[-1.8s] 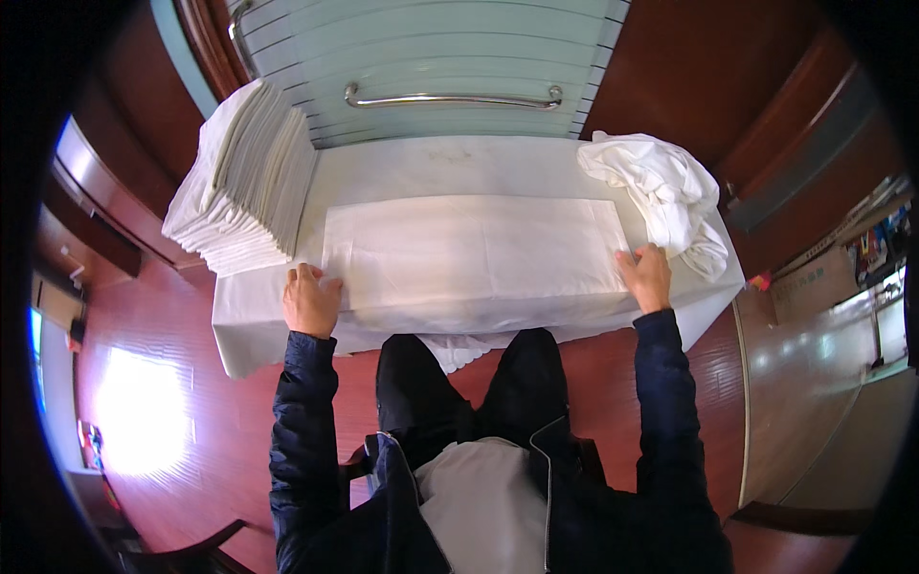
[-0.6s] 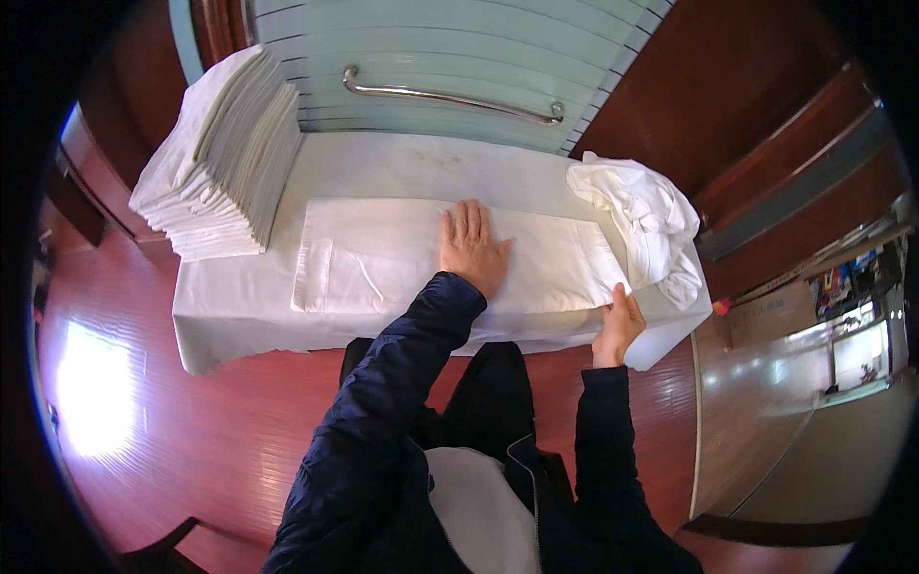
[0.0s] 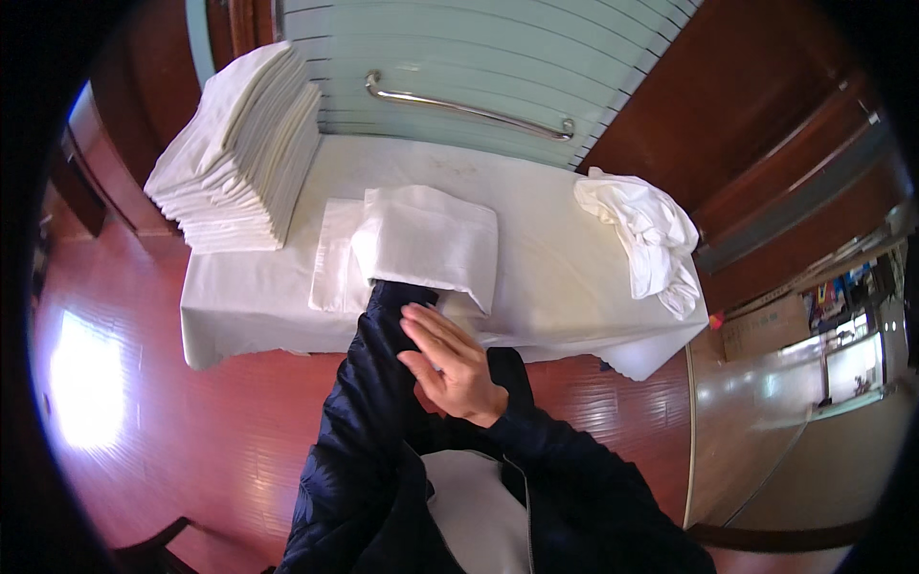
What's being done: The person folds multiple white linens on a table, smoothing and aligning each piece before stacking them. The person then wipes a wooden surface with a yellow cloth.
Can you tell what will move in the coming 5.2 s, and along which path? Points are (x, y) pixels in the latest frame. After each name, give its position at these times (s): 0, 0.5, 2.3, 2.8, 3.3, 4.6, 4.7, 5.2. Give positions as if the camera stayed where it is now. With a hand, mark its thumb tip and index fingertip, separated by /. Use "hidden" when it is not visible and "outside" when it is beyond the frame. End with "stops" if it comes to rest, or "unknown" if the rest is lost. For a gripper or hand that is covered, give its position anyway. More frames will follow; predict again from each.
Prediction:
left hand: (393, 201)/(433, 185) (339, 219)/(375, 201) (329, 241)/(340, 210) (314, 261)/(296, 233) (321, 292)/(299, 265) (359, 232)/(340, 206) (355, 234)/(338, 208) (310, 295)/(286, 294)
right hand: (401, 356)/(408, 320) (442, 321)/(452, 304) (434, 335)/(449, 314) (479, 305)/(496, 288) (479, 304)/(492, 279) (417, 240)/(441, 208) (417, 241)/(441, 209) (385, 267)/(412, 219)

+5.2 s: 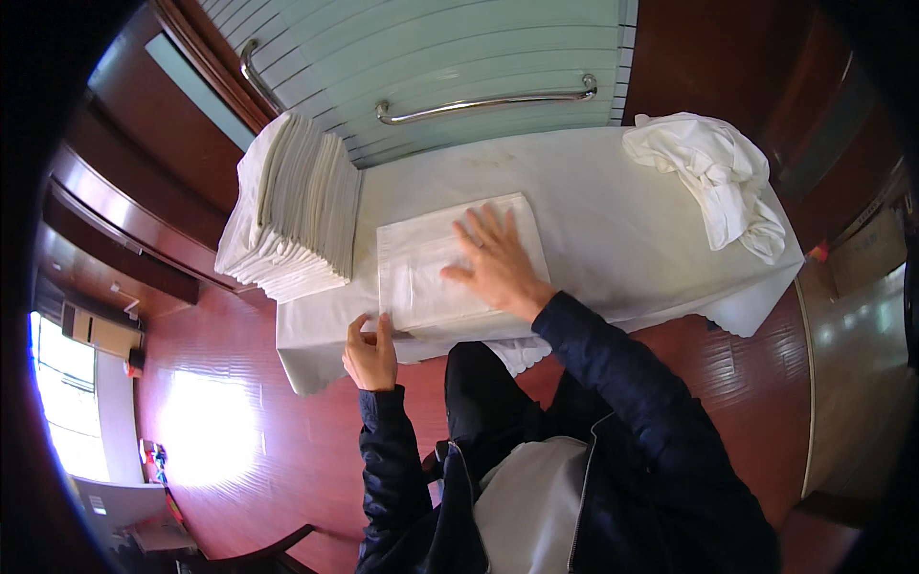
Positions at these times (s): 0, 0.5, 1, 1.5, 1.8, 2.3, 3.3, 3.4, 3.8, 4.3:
white linen cloth: (448, 261) (461, 260) (343, 216) (485, 239) (485, 239) (486, 238) (312, 195) (256, 194) (231, 189) (266, 191)
left hand: (384, 316)/(366, 319) (379, 303)/(366, 298) (361, 292)/(351, 283) (410, 251)/(397, 247) (408, 256)/(400, 252) (412, 258)/(401, 248) (291, 250)/(273, 225) (230, 255)/(215, 237) (198, 261)/(195, 256) (292, 212)/(276, 188)
right hand: (443, 277)/(459, 225) (412, 329)/(394, 282) (376, 223)/(387, 218) (559, 193)/(561, 213) (553, 197)/(559, 214) (555, 200)/(560, 216) (437, 71)/(450, 84) (362, 54)/(380, 66) (256, 106)/(271, 106) (300, 123)/(307, 122)

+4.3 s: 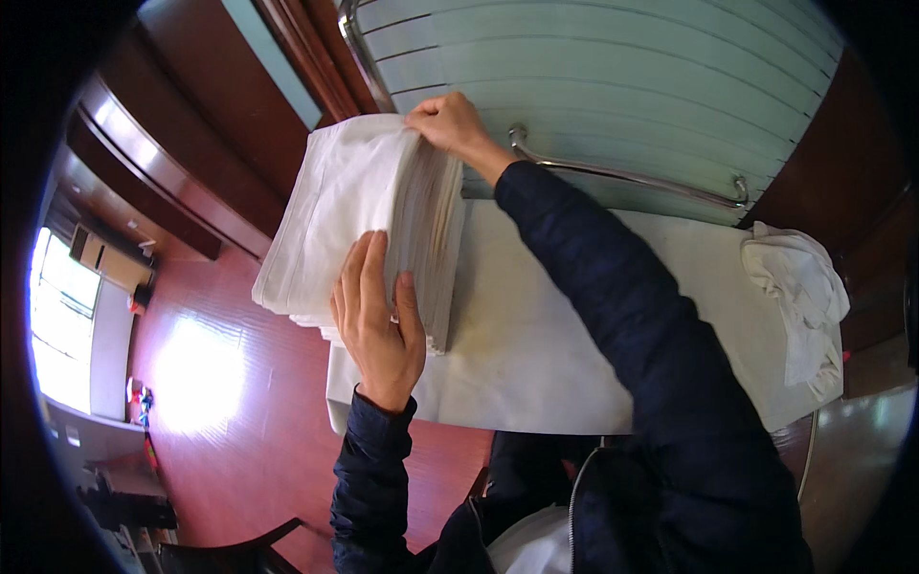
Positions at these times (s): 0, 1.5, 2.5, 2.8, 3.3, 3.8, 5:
white linen cloth: (345, 208) (323, 213) stops
white linen cloth: (798, 290) (789, 284) (834, 294) (862, 335) hidden (752, 373) (672, 344)
left hand: (399, 274)/(378, 232) (593, 347)/(591, 330) (597, 345)/(595, 330) (598, 345)/(595, 330) (707, 469)/(731, 414) (646, 421)/(669, 405) (564, 320)/(573, 258)
right hand: (401, 120)/(408, 120) (826, 288)/(832, 289) (909, 265)/(908, 267) unknown

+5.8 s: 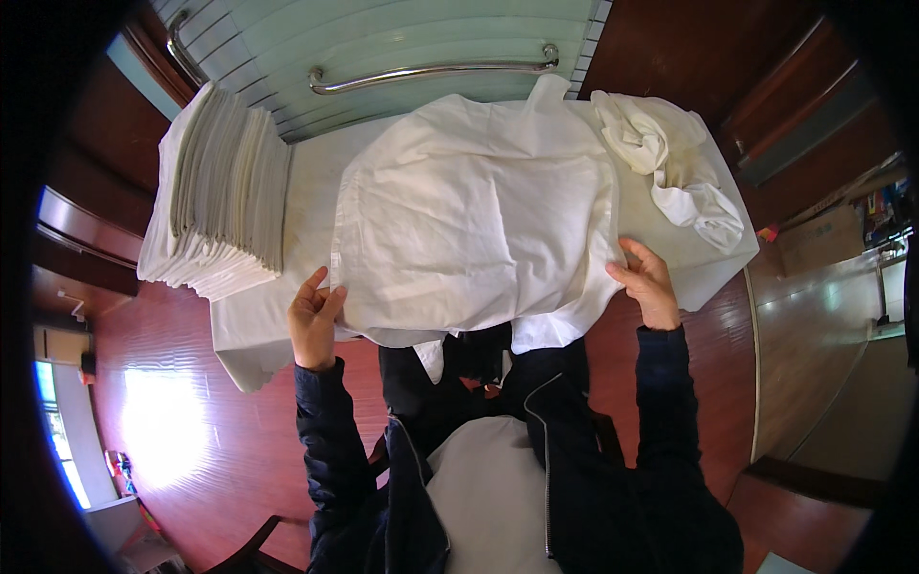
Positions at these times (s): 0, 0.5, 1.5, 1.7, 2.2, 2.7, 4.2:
white linen cloth: (477, 222) (487, 247) (530, 39) (497, 212) (484, 242) (477, 276) (463, 242)
left hand: (341, 291)/(331, 273) (308, 333)/(314, 334) (98, 237)/(115, 192) (261, 320)/(268, 306) (343, 366)/(343, 377) (338, 402)/(336, 412) (327, 193)/(314, 201)
right hand: (615, 262)/(620, 243) (681, 288)/(674, 281) (869, 172)/(857, 155) (740, 261)/(733, 259) (637, 307)/(644, 293) (626, 328)/(624, 329) (603, 174)/(610, 176)

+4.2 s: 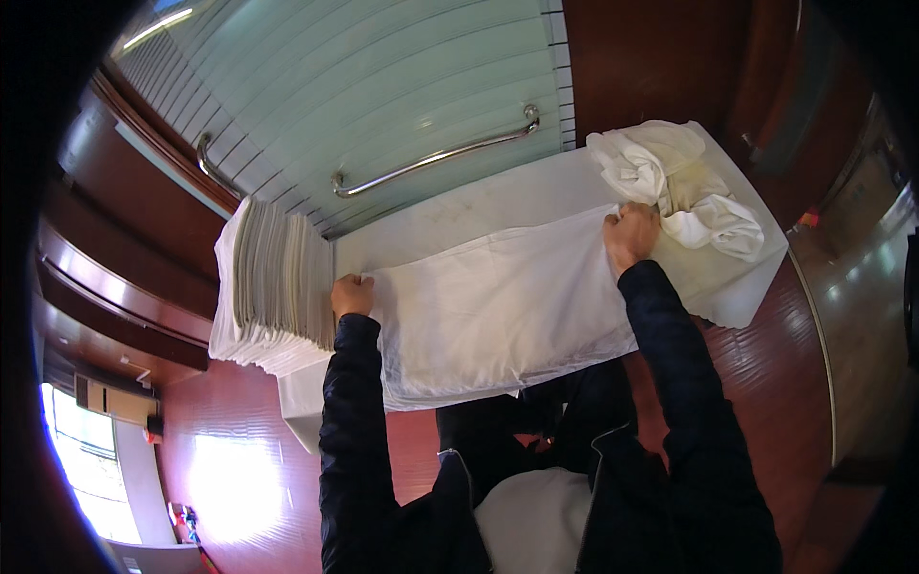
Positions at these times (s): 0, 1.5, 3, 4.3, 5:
white linen cloth: (495, 309) (484, 310) (502, 418) (490, 305) (489, 312)
left hand: (371, 280)/(361, 288) (325, 281)/(327, 285) (326, 414)/(319, 410) (361, 271)/(358, 257) (455, 267)/(436, 245)
right hand: (614, 216)/(622, 215) (637, 195)/(644, 198) (752, 292)/(759, 273) (599, 192)/(609, 189) (510, 257)/(512, 228)

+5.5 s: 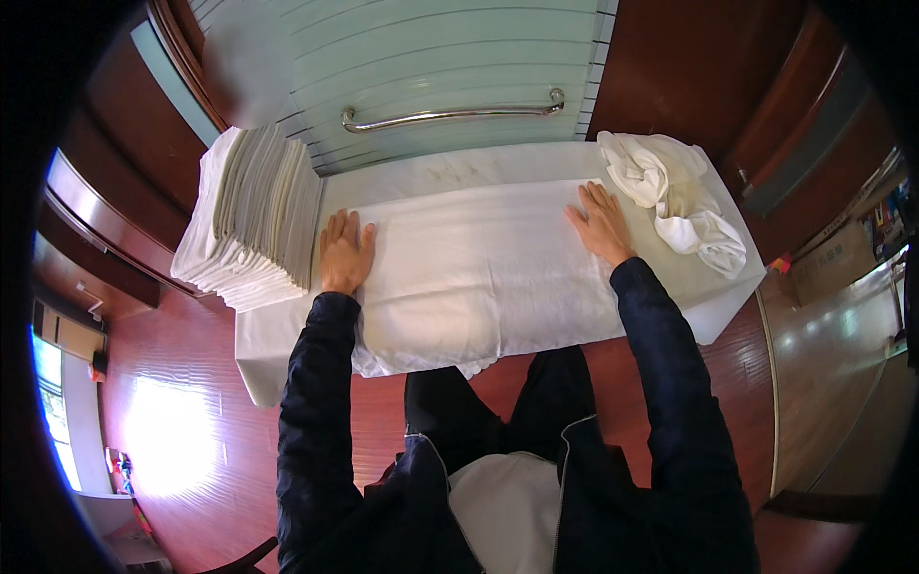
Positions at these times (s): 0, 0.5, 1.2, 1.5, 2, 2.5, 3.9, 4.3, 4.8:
white linen cloth: (481, 276) (481, 276) (481, 276) (487, 281) (486, 276) (489, 297) (495, 269) stops
left hand: (372, 230)/(351, 211) (409, 289)/(394, 253) (341, 356)/(324, 330) (378, 376)/(361, 354) (379, 376)/(375, 380) (362, 406)/(352, 403) (342, 242)/(334, 254) (337, 252)/(334, 279) (341, 320)/(327, 307)
right hand: (570, 210)/(585, 186) (553, 268)/(559, 230) (647, 314)/(658, 284) (627, 332)/(638, 309) (614, 337)/(614, 338) (640, 356)/(645, 345) (633, 212)/(641, 221) (634, 227)/(645, 224) (647, 281)/(663, 267)

